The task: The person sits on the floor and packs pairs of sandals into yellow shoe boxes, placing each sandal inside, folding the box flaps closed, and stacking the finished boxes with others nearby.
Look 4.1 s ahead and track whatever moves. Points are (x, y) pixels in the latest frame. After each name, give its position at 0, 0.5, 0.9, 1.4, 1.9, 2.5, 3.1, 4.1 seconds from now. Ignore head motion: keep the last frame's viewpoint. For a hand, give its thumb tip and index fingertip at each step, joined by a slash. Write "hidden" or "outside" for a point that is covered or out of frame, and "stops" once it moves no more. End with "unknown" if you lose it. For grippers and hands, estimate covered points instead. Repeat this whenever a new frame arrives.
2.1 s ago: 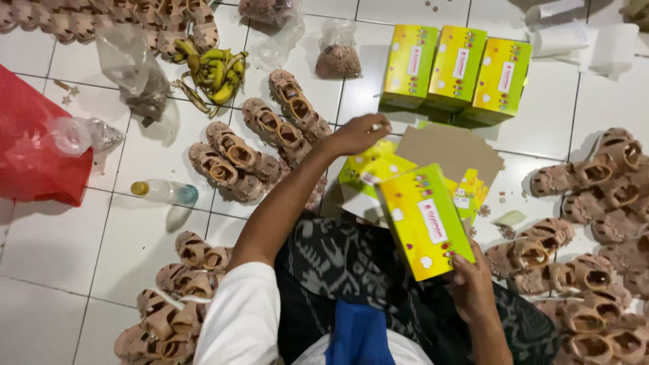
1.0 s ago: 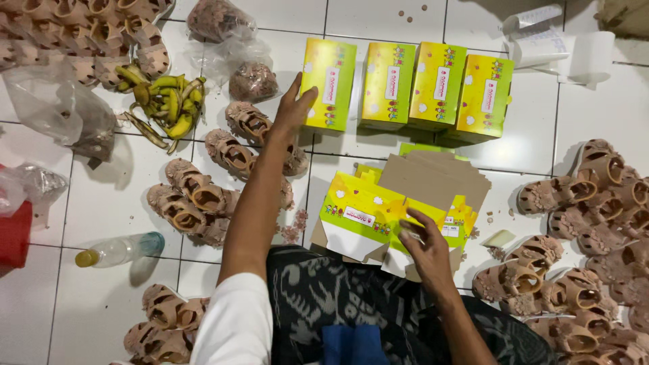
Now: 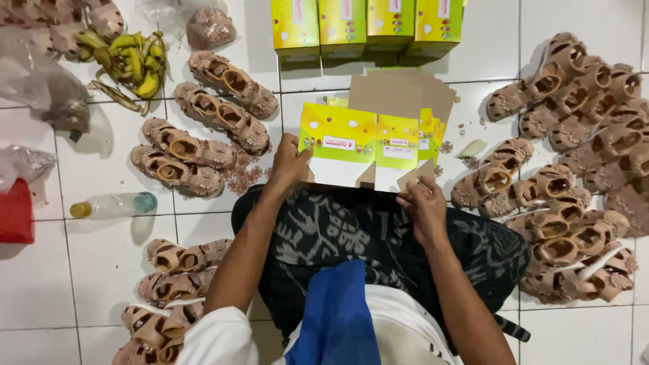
foldable yellow-green shoe box: (360, 145) (411, 154) (429, 153) (422, 160) (415, 143) (387, 150) (383, 149) (389, 147)
left hand: (314, 151)/(303, 146) (425, 176)/(388, 117) (411, 143)/(396, 105) (404, 135)/(397, 94) (367, 146)/(361, 116) (347, 147)/(351, 124) (368, 140)/(351, 104) (374, 145)/(348, 97)
right hand: (412, 184)/(419, 178) (393, 194)/(393, 180) (401, 173)/(416, 135) (410, 153)/(412, 138) (432, 100)/(423, 89) (405, 147)/(375, 126) (402, 156)/(371, 129) (409, 173)/(430, 120)

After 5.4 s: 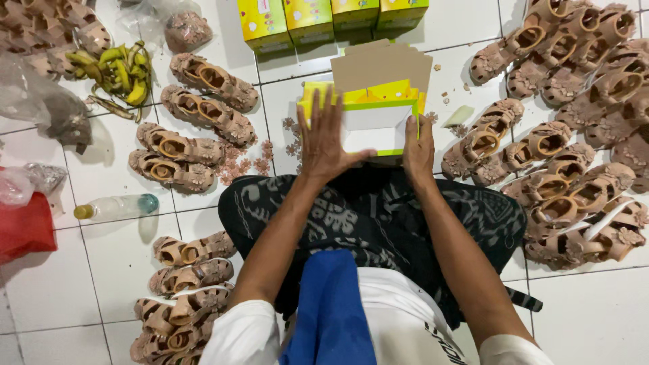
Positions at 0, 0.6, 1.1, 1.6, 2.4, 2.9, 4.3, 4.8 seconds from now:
foldable yellow-green shoe box: (373, 128) (392, 124) (391, 124) (385, 91) (373, 98) stops
pink flower sandal: (201, 151) (201, 151) (201, 151) (201, 151) (220, 145) (261, 179) (396, 185) (389, 185)
pink flower sandal: (160, 140) (160, 140) (160, 140) (160, 140) (165, 138) (176, 135) (341, 187) (339, 186)
left hand: (375, 154)/(338, 96) (382, 141)/(365, 107) (381, 149)/(374, 110) (307, 144)/(305, 135) (200, 141)/(187, 128) (236, 174)/(235, 162) (315, 187)/(343, 166) (315, 180)/(350, 173)
right hand: (413, 116)/(413, 114) (483, 141)/(423, 128) (411, 150)/(415, 138) (410, 119)/(410, 101) (407, 173)/(410, 157) (337, 198)/(313, 166) (425, 171)/(403, 159) (417, 176)/(395, 159)

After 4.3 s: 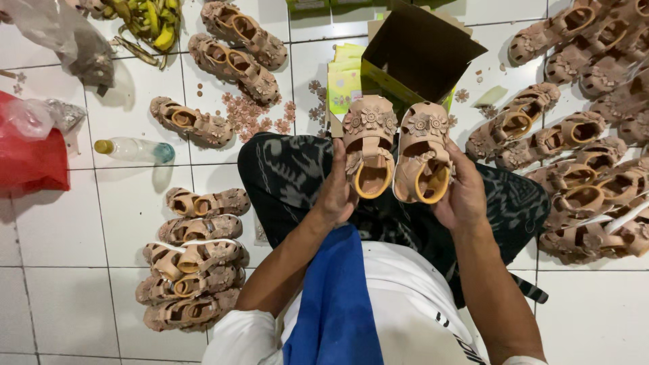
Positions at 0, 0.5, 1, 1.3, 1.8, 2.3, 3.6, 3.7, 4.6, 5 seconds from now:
foldable yellow-green shoe box: (418, 59) (418, 59) (418, 59) (418, 59) (418, 59) (418, 59) (418, 59) (418, 59) (411, 84) (411, 70)
pink flower sandal: (423, 152) (416, 151) (420, 161) (458, 76) (398, 78) stops
pink flower sandal: (370, 145) (367, 145) (365, 152) (382, 108) (375, 129) (398, 159) (398, 147) (397, 142) (390, 87) (384, 85)
left hand: (336, 151)/(365, 136) (336, 145)/(371, 145) (361, 161)/(365, 141) (379, 124)/(375, 62) (378, 141)/(376, 107) (387, 184)/(388, 155) (379, 131)/(392, 138) (378, 125)/(393, 134) (377, 111)/(357, 97) (388, 107)/(352, 103)
right hand: (452, 145)/(430, 131) (444, 148)/(422, 131) (434, 166)/(434, 147) (460, 90)/(485, 75) (420, 90)/(423, 92) (412, 161)/(401, 147) (412, 175)/(404, 152) (418, 168)/(406, 147) (406, 109)/(418, 88) (404, 109)/(417, 95)

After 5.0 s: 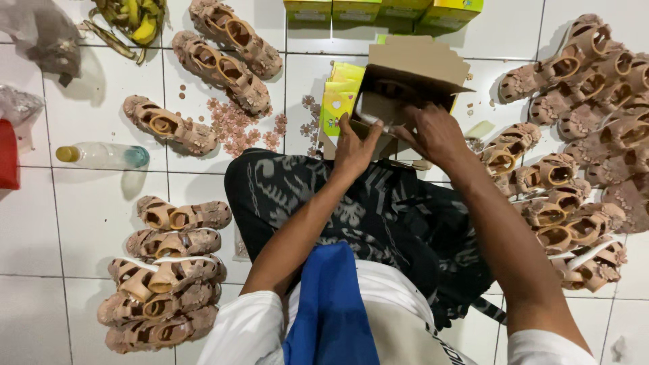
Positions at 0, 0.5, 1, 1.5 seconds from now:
foldable yellow-green shoe box: (408, 96) (414, 95) (403, 137) (402, 128)
pink flower sandal: (393, 91) (413, 105) (388, 155) (377, 150)
pink flower sandal: (381, 112) (392, 93) (393, 132) (387, 130)
left hand: (379, 126)/(342, 115) (375, 108)/(364, 91) (374, 123)/(384, 111) (375, 120)/(379, 103)
right hand: (395, 131)/(408, 117) (443, 118)/(447, 122) (424, 125)/(433, 111) (418, 128)/(428, 110)

